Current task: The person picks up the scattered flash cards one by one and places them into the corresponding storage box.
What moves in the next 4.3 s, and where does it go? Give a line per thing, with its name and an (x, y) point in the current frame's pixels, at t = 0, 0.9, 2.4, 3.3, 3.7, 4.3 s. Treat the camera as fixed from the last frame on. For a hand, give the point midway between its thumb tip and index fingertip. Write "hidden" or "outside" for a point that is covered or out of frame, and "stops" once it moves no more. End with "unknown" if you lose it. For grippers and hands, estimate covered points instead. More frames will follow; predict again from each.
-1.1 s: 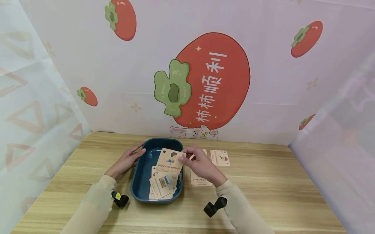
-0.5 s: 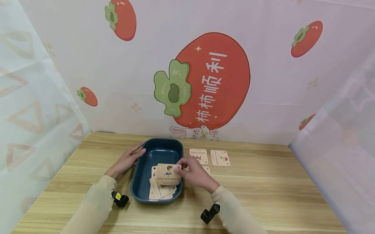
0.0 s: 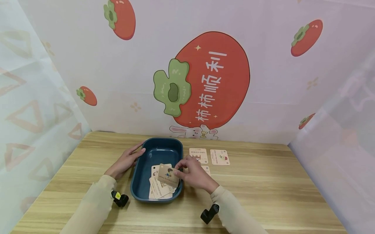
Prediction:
right hand: (174, 173) (177, 171) (205, 169) (203, 178) (204, 176) (206, 175)

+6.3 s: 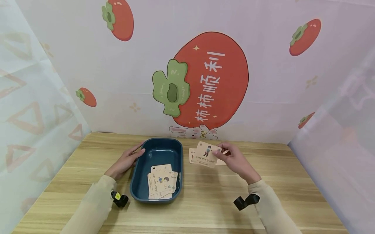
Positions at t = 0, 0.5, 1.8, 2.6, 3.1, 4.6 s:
play the guitar flash card: (206, 154) (198, 156) (169, 169) (169, 174) (163, 178) (163, 178)
right hand: (214, 154) (205, 155) (175, 166) (174, 171) (175, 170) (210, 168)

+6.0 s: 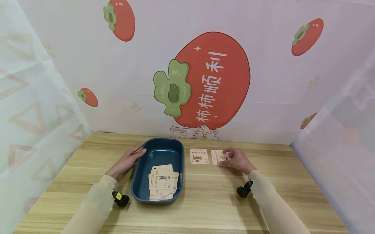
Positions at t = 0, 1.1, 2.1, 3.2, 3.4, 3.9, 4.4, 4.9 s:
potted plant flash card: (221, 157) (222, 159) (222, 163) (217, 155) (216, 155) (207, 156) (188, 160) (173, 167)
right hand: (221, 158) (227, 160) (231, 163) (226, 154) (224, 153) (214, 155) (195, 158) (181, 164)

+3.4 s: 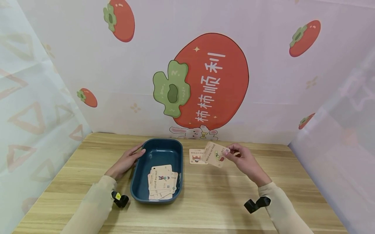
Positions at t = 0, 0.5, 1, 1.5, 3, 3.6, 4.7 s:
potted plant flash card: (215, 155) (206, 156) (187, 160) (172, 167) (163, 184) stops
right hand: (224, 153) (213, 155) (195, 158) (181, 164) (175, 175) (183, 171) (202, 164)

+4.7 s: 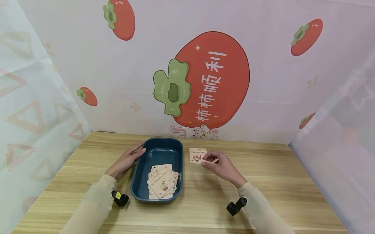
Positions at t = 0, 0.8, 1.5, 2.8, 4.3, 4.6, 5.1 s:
take a break flash card: (199, 155) (199, 155) (198, 155) (201, 160) (190, 156) (179, 162) (170, 172)
right hand: (202, 163) (200, 157) (203, 157) (209, 161) (199, 156) (188, 161) (178, 169)

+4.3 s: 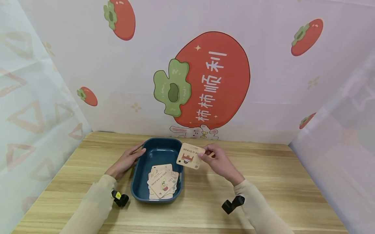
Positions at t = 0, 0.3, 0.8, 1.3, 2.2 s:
take a break flash card: (190, 156) (179, 162) (171, 172) (168, 178) (162, 182)
right hand: (200, 156) (188, 161) (178, 169) (177, 175) (177, 173)

